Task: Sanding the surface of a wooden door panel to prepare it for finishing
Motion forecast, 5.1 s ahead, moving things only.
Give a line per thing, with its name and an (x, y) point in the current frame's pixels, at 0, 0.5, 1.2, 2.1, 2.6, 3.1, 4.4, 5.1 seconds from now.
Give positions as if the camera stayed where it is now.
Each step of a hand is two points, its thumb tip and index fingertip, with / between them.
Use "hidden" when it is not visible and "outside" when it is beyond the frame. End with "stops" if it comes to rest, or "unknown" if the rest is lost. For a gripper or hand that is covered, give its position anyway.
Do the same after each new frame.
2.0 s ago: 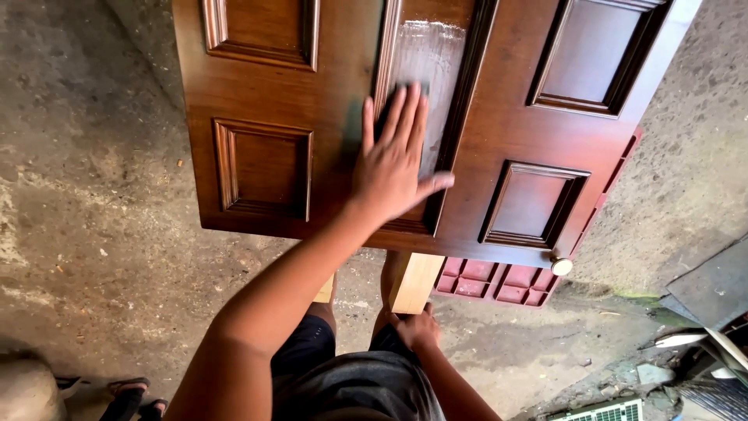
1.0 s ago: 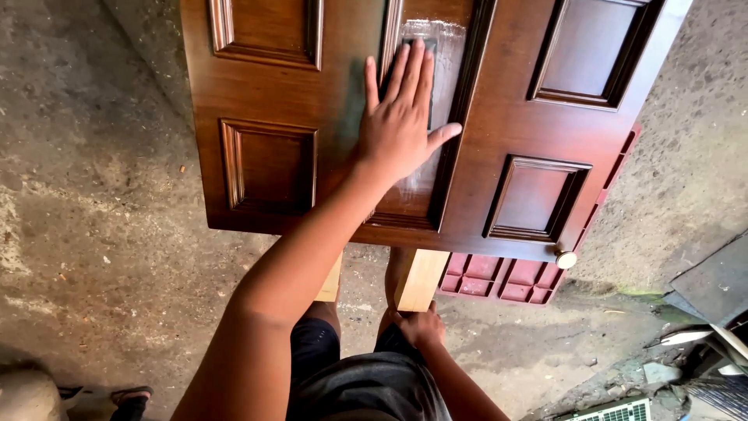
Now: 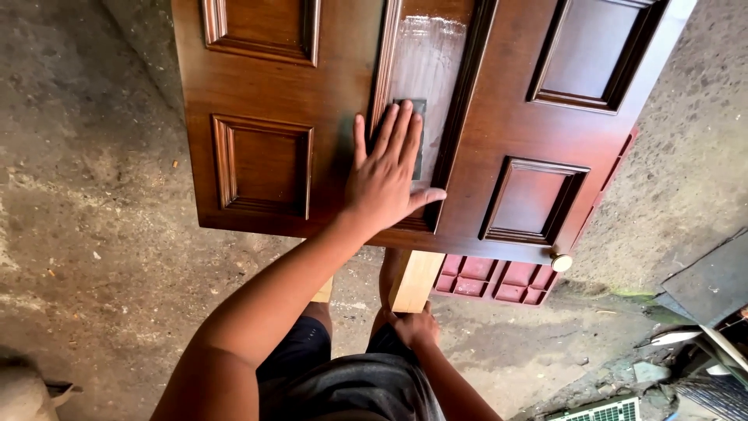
folded dark gray sandpaper: (406, 137) (402, 132) (422, 86) (431, 79) (432, 98) (425, 113) (424, 60) (424, 73)
left hand: (452, 196)/(420, 115) (453, 191)/(414, 107) (475, 171)/(446, 69) (484, 162)/(458, 58) (477, 153)/(456, 79) (474, 188)/(445, 94) (478, 145)/(450, 38) (480, 149)/(450, 53)
right hand: (384, 308)/(406, 324) (386, 309)/(410, 302) (387, 307)/(410, 316) (385, 310)/(403, 340) (386, 309)/(406, 324) (387, 309)/(409, 310) (402, 313)/(409, 307) (394, 308)/(408, 300)

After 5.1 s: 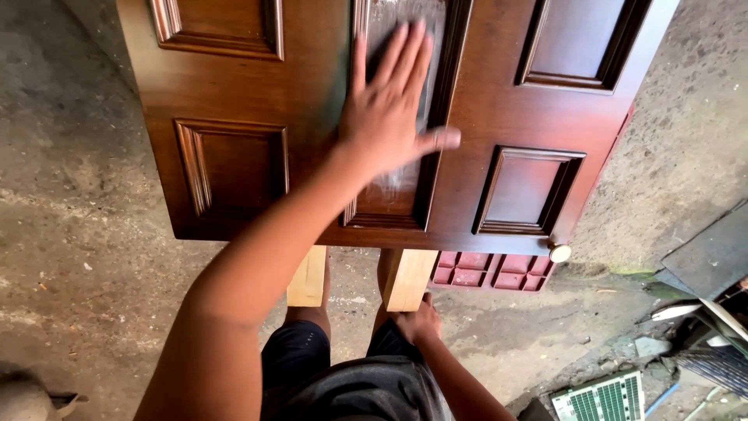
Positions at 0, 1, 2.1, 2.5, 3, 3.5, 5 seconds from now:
folded dark gray sandpaper: (403, 58) (411, 84) (399, 115) (394, 142) (423, 312) (446, 280) (392, 105)
left hand: (468, 139)/(431, 35) (472, 173)/(435, 59) (450, 191)/(420, 89) (399, 190)/(431, 148) (395, 299)/(432, 296) (388, 277)/(411, 203) (272, 388)/(272, 338)
right hand: (391, 306)/(405, 295) (388, 305)/(401, 295) (388, 307)/(402, 293) (385, 313)/(399, 306) (412, 299)/(421, 281) (450, 290)/(468, 292) (361, 135)/(385, 73)

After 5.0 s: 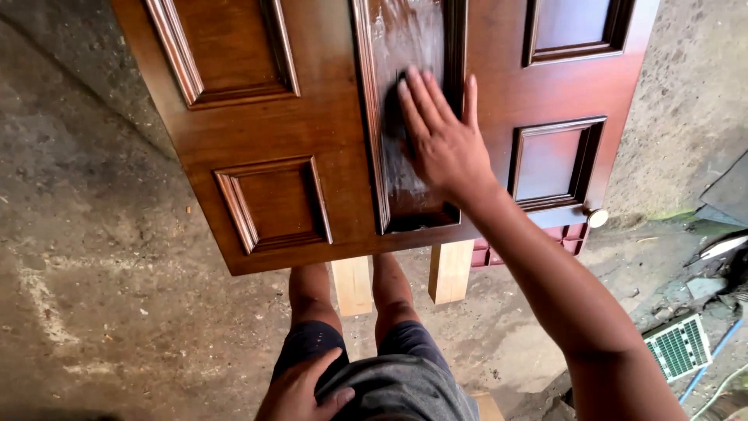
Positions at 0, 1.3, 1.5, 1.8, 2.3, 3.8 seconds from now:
folded dark gray sandpaper: (411, 111) (397, 109) (398, 81) (393, 65) (397, 115) (413, 63)
left hand: (348, 392)/(337, 347) (348, 322)/(308, 300) stops
right hand: (387, 146)/(399, 83) (378, 137)/(386, 85) (376, 108)/(386, 54) (378, 97)/(383, 40) (374, 149)/(389, 93) (390, 91)/(400, 36)

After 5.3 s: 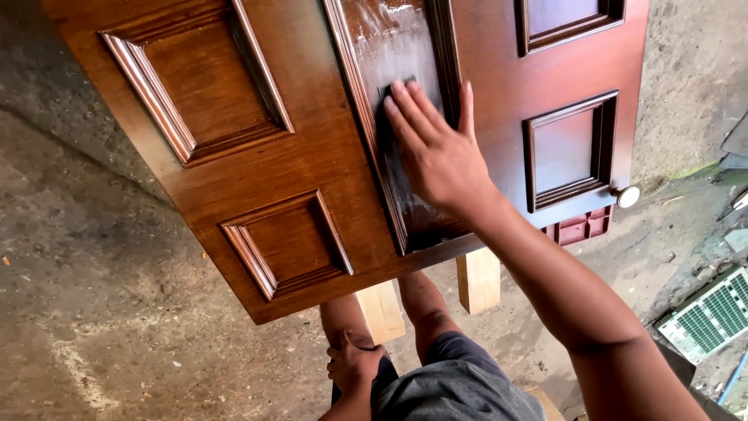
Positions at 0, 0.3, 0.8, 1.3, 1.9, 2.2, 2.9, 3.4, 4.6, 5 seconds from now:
folded dark gray sandpaper: (404, 117) (401, 114) (396, 84) (403, 123) (401, 114) (395, 102) (397, 120) (402, 102) (415, 137) (406, 128)
right hand: (409, 147)/(386, 98) (405, 145)/(384, 98) (397, 117)/(376, 62) (391, 157)/(388, 107) (386, 150)/(380, 96) (380, 135)/(373, 82) (386, 152)/(381, 102) (385, 134)/(392, 77) (406, 172)/(400, 124) (391, 157)/(386, 108)

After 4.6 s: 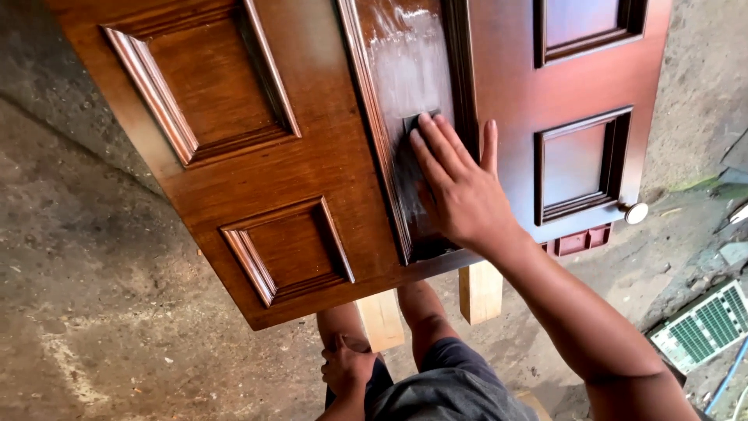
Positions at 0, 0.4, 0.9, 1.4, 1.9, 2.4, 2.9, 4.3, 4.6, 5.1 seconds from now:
folded dark gray sandpaper: (427, 147) (418, 138) (409, 103) (477, 225) (534, 285) (535, 274) (528, 271) (396, 61) (428, 142) (415, 100)
left hand: (380, 343)/(337, 335) (377, 344)/(338, 333) (377, 346)/(336, 333) outside/(388, 401) (454, 226)/(452, 101) (448, 224)/(433, 110) (446, 264)/(441, 161) (385, 109)/(429, 44) (405, 179)/(479, 127) (439, 124)/(447, 68)
right hand: (415, 183)/(412, 134) (401, 167)/(398, 116) (393, 135)/(392, 83) (492, 252)/(473, 214) (544, 294)/(538, 281) (535, 282)/(536, 270) (528, 279)/(535, 266) (497, 354)/(495, 325) (499, 344)/(499, 320) (487, 342)/(484, 328)

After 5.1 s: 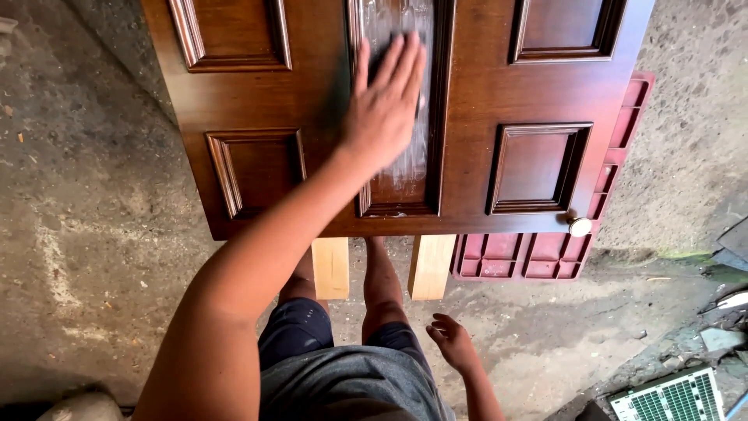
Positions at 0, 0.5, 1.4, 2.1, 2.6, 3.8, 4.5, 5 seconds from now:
folded dark gray sandpaper: (395, 68) (404, 76) (395, 113) (393, 63) (394, 98) (392, 90) (407, 95) (394, 53)
left hand: (412, 96)/(426, 45) (408, 99)/(428, 49) (405, 137)/(419, 91) (413, 91)/(420, 39) (424, 134)/(413, 74) (407, 119)/(412, 67) (415, 131)/(425, 83) (409, 77)/(419, 24)
right hand: (428, 327)/(431, 316) (379, 342)/(398, 307) (345, 313)/(375, 303) (360, 310)/(389, 310) (362, 310)/(389, 304) (372, 313)/(394, 311) (364, 310)/(387, 308) (364, 310)/(388, 316)

